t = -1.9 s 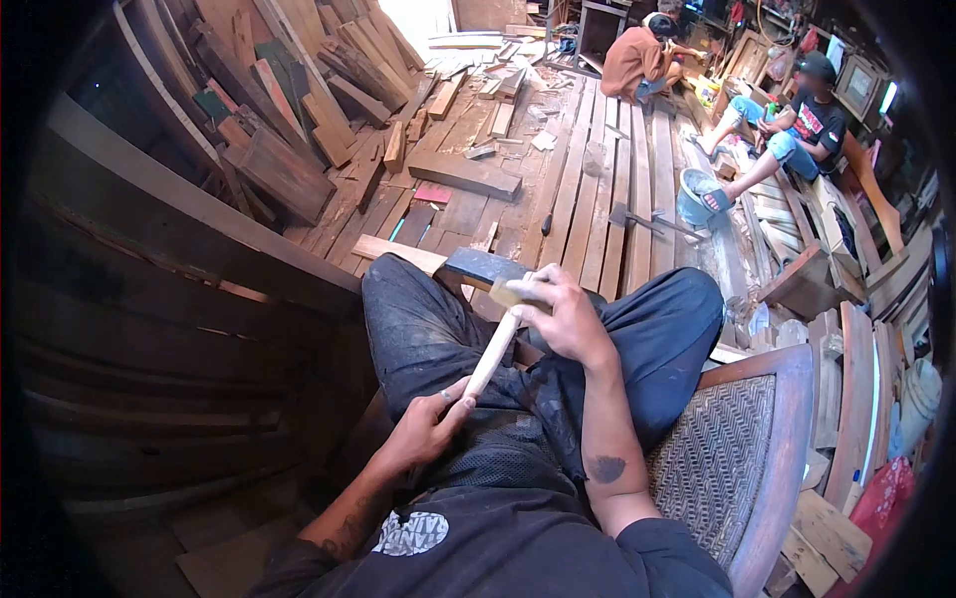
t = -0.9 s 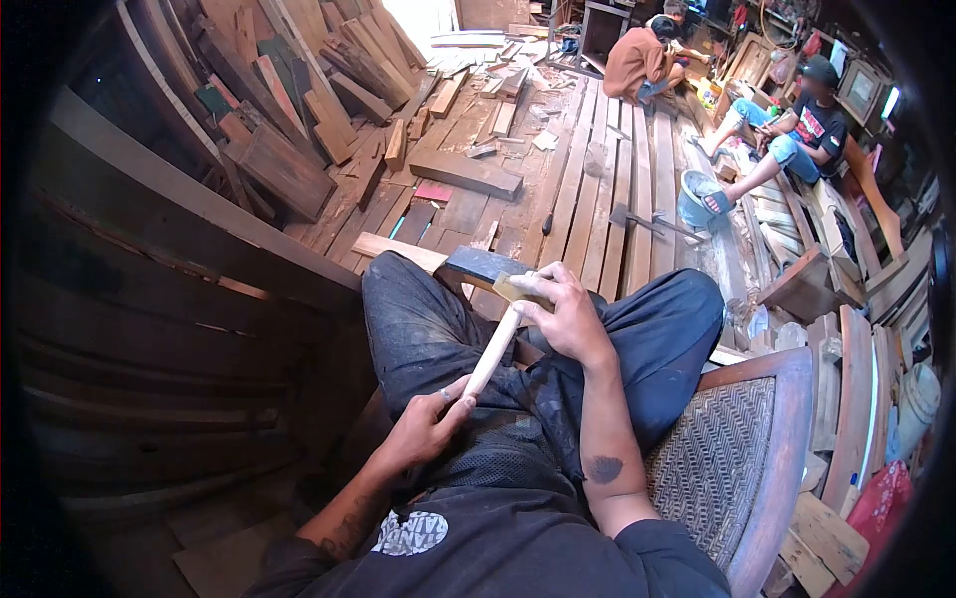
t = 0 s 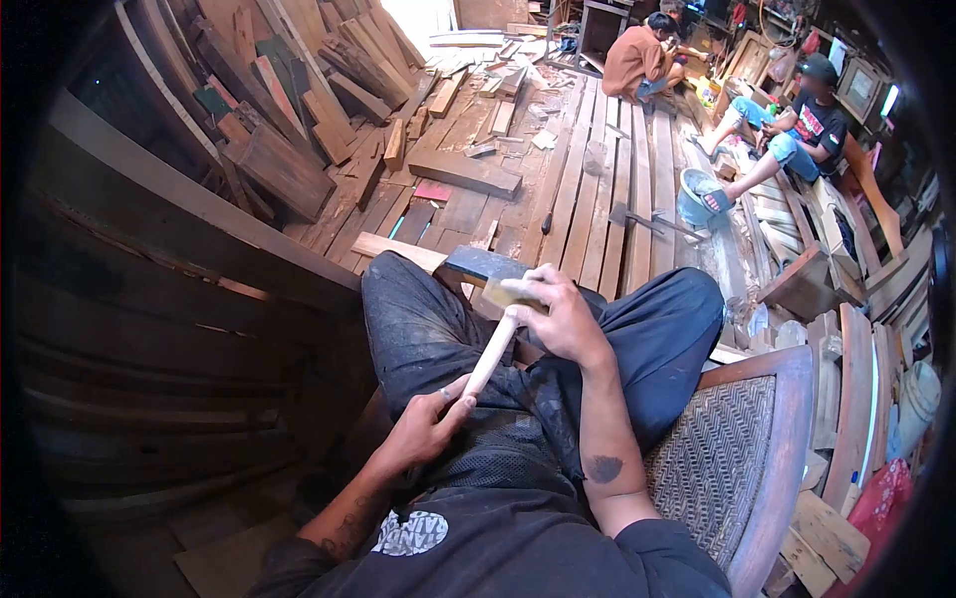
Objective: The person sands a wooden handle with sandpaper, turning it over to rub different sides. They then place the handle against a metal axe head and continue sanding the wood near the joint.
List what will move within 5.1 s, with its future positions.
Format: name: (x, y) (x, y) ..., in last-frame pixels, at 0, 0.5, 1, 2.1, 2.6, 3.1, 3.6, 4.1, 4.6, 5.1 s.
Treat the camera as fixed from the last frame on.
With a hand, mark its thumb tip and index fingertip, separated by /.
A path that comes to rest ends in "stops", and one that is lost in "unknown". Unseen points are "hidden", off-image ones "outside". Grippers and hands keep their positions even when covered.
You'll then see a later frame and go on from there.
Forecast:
folded yellowish sandpaper: (503, 295) (499, 300) (486, 307) (503, 298) (492, 304) (505, 286) (501, 293) (524, 272) stops
right hand: (511, 312)/(507, 288) (510, 320)/(505, 292) (502, 327)/(493, 300) (512, 316)/(507, 292) (504, 322)/(501, 294) (510, 306)/(511, 283) (510, 309)/(508, 286) (525, 285)/(530, 263) (523, 283)/(527, 267) (518, 292)/(520, 276)

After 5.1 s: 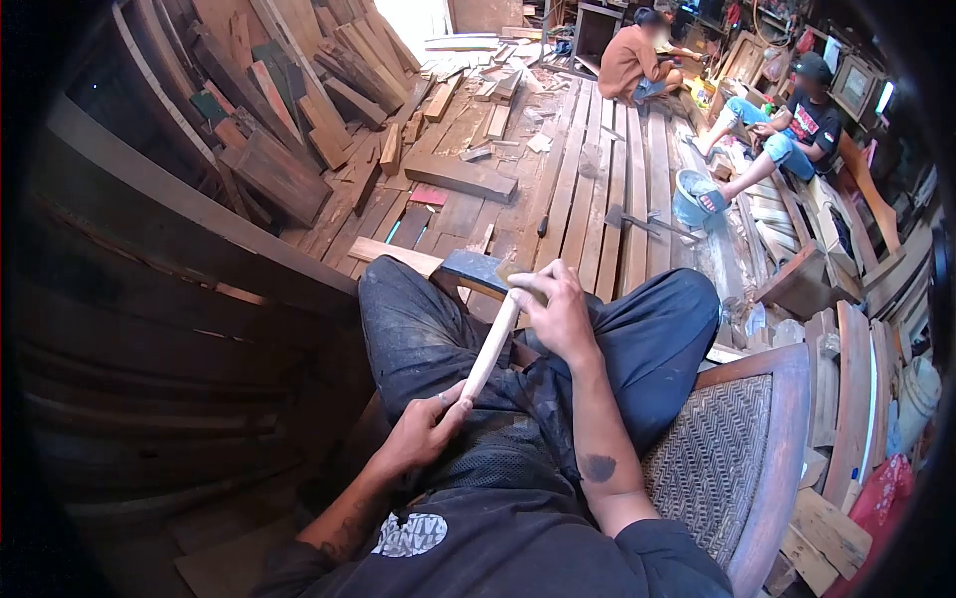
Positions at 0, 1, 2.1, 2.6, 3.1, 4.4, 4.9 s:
left hand: (466, 404)/(470, 378) (452, 397)/(462, 380) (454, 392)/(462, 362) (448, 388)/(459, 367) (450, 389)/(458, 367) stops
right hand: (513, 295)/(515, 279) (504, 300)/(511, 278) (512, 287)/(522, 267) (510, 292)/(517, 275) (529, 293)/(536, 278) (518, 296)/(523, 282) (518, 294)/(523, 283)

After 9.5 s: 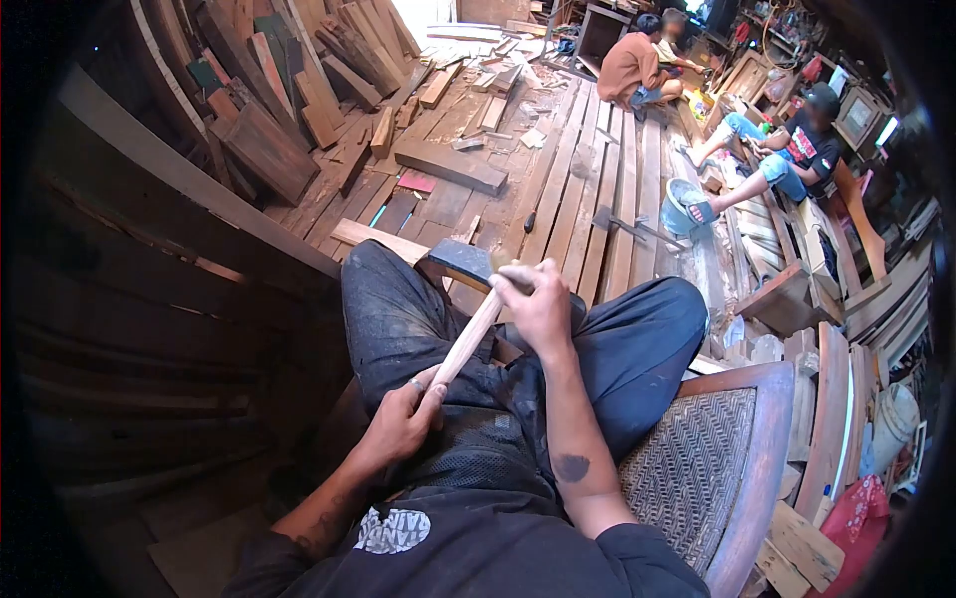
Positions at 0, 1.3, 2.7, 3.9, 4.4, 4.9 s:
folded yellowish sandpaper: (511, 272) (510, 270) (526, 272) (505, 281) (491, 280) (496, 279)
left hand: (440, 389)/(446, 368) (431, 392)/(437, 362) (434, 395)/(441, 367) (426, 389)/(441, 381) (428, 374)/(435, 371) (432, 375)/(440, 374)
right hand: (497, 280)/(507, 270) (496, 280)/(510, 264) (510, 279)/(521, 265) (496, 294)/(506, 270) (485, 295)/(488, 278) (490, 294)/(495, 279)

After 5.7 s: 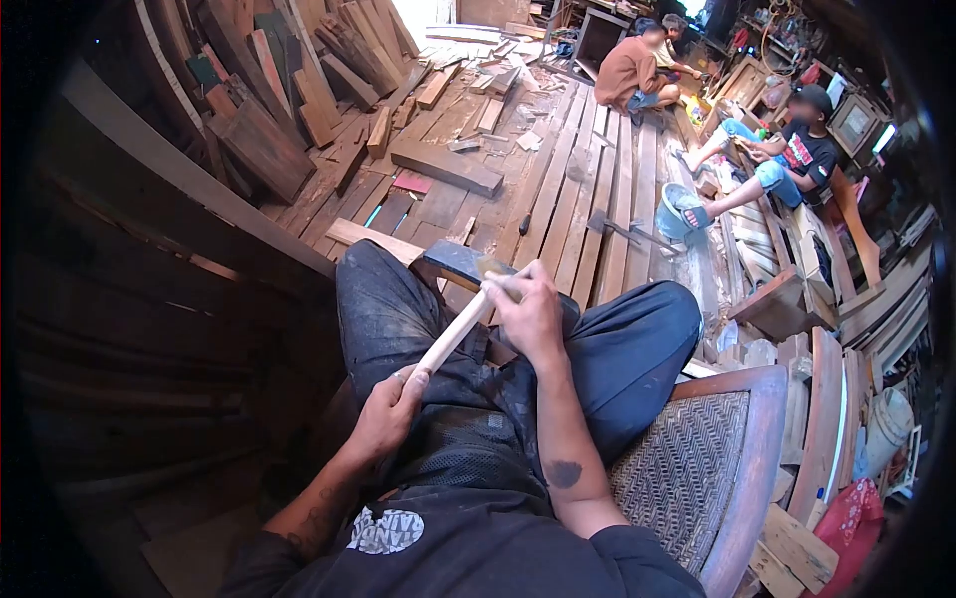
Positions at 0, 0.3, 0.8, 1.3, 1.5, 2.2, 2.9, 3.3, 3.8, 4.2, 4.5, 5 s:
folded yellowish sandpaper: (496, 275) (500, 272) (487, 284) (501, 270) (499, 277) (503, 275) (498, 275) (481, 290) (501, 270) (498, 274) (501, 272) (480, 287)
right hand: (487, 288)/(493, 278) (489, 284)/(495, 273) (480, 298)/(485, 283) (491, 285)/(498, 271) (491, 290)/(496, 277) (492, 290)/(500, 273) (487, 290)/(493, 274) (481, 302)/(484, 282) (493, 281)/(500, 265) (487, 285)/(492, 269) (492, 281)/(498, 265) (473, 303)/(478, 282)

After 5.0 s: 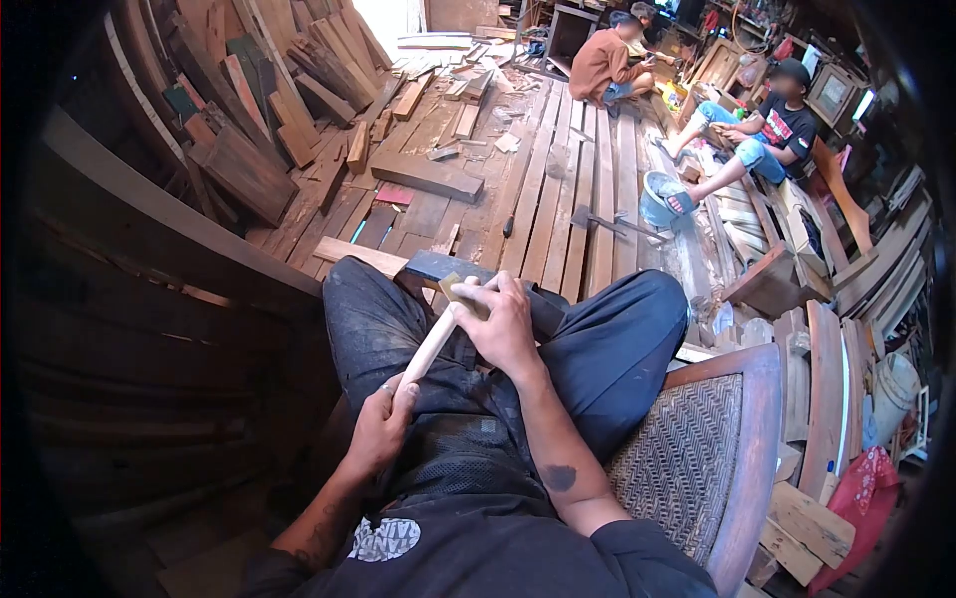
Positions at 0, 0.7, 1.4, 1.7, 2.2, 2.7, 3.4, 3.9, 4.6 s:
folded yellowish sandpaper: (460, 293) (465, 290) (458, 292) (458, 280) (442, 281) (458, 271) (452, 278) (465, 277) (445, 289)
right hand: (455, 310)/(457, 288) (461, 306)/(463, 283) (454, 300)/(457, 278) (454, 300)/(453, 272) (449, 300)/(442, 274) (461, 293)/(455, 270) (460, 296)/(455, 278) (468, 297)/(475, 278) (456, 310)/(453, 289)

